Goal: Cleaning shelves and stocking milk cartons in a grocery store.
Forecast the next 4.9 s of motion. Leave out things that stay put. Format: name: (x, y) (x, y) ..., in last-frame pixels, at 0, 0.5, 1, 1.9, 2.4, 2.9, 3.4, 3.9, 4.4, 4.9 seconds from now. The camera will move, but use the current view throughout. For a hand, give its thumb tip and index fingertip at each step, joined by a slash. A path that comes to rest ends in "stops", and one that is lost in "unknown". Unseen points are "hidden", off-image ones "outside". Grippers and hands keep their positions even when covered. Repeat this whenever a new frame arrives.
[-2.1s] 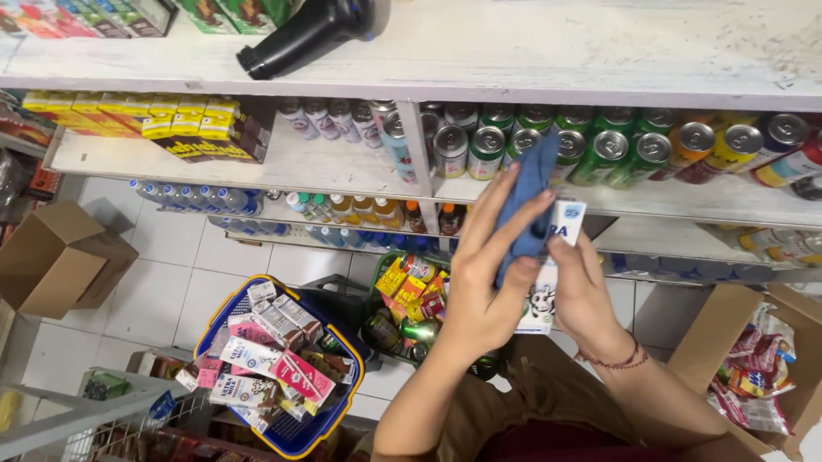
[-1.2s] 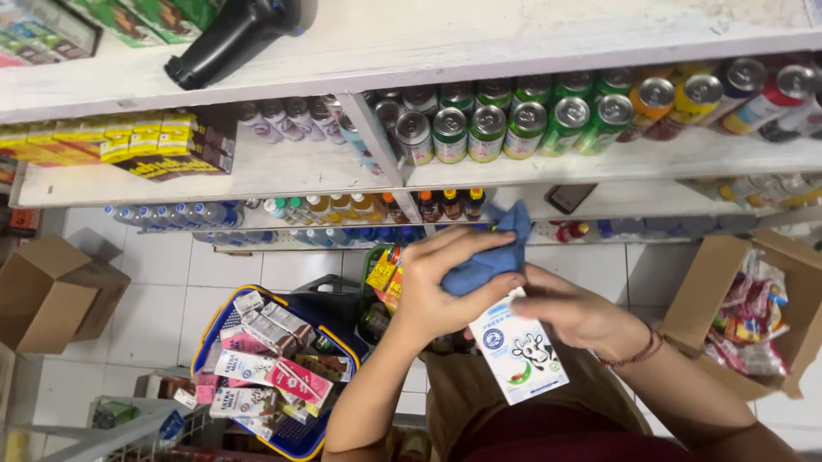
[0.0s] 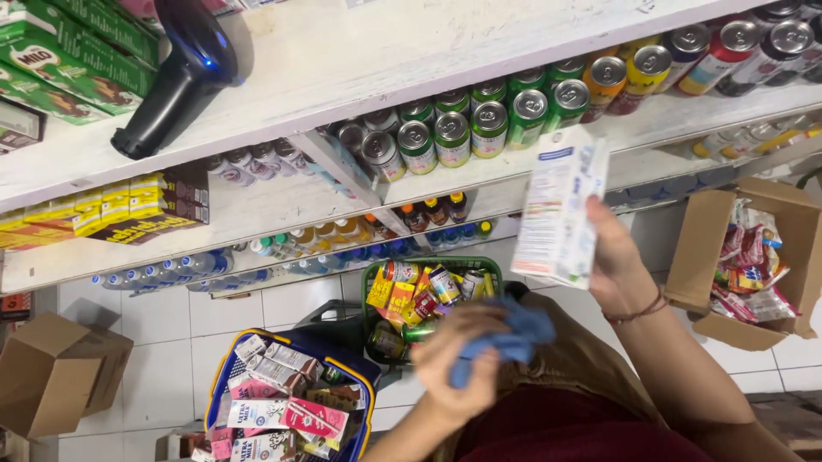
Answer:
white Ultra Milk carton: (560, 208) (519, 277) (528, 208) (467, 214) (477, 233) (492, 240) (459, 274) (475, 227) (493, 175) (551, 178)
blue cloth: (505, 338) (509, 190) (434, 299) (142, 209) (76, 128) (46, 136) stops
dark red checked cloth: hidden hidden hidden hidden outside (212, 53) (432, 163) (457, 176) (481, 243) (485, 261)
left hand: (502, 347)/(504, 322) (534, 250)/(532, 199) (453, 335)/(433, 298) (170, 209)/(130, 198) (49, 43)/outside unknown
right hand: (585, 201)/(546, 185) (542, 205)/(516, 186) (577, 196)/(530, 159) (442, 256)/(440, 203) (479, 247)/(455, 205) (506, 214)/(458, 189) (476, 175)/(438, 141) (497, 188)/(464, 158) (503, 203)/(509, 123) (577, 187)/(531, 153)

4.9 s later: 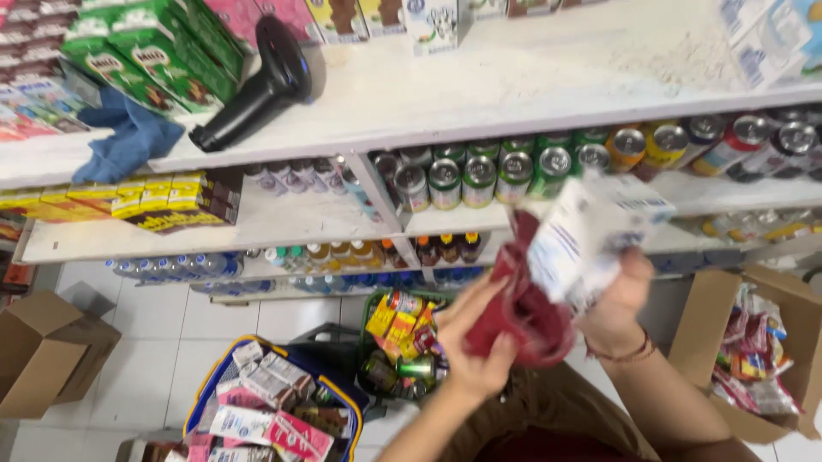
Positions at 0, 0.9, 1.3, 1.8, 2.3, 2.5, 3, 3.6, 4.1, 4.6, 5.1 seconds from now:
white Ultra Milk carton: (593, 237) (586, 239) (583, 240) (605, 311) (577, 257) (555, 269) (534, 280) (550, 262) (562, 257) (597, 239) (592, 242)
dark red checked cloth: (520, 308) (557, 293) (551, 278) (515, 309) (421, 272) (225, 108) hidden hidden hidden hidden hidden
black barcode scanner: (262, 90) (262, 90) (262, 90) (262, 90) (262, 90) (262, 90) (262, 90) (301, 96) (278, 97) (509, 362) (414, 243)
left hand: (515, 331)/(501, 273) (534, 301)/(501, 235) (524, 294)/(511, 256) (498, 295)/(503, 278) (400, 247)/(401, 238) (192, 96)/(146, 107) (211, 13)/outside (332, 121)/(292, 66) (294, 101)/(270, 83) (509, 423)/(484, 360) (425, 302)/(388, 252)
right hand: (620, 249)/(575, 211) (550, 287)/(523, 252) (594, 287)/(574, 261) (540, 354)/(572, 247) (527, 298)/(547, 249) (540, 283)/(536, 247) (551, 264)/(520, 254) (552, 253)/(533, 236) (562, 248)/(558, 223) (592, 233)/(596, 203) (611, 231)/(582, 218)

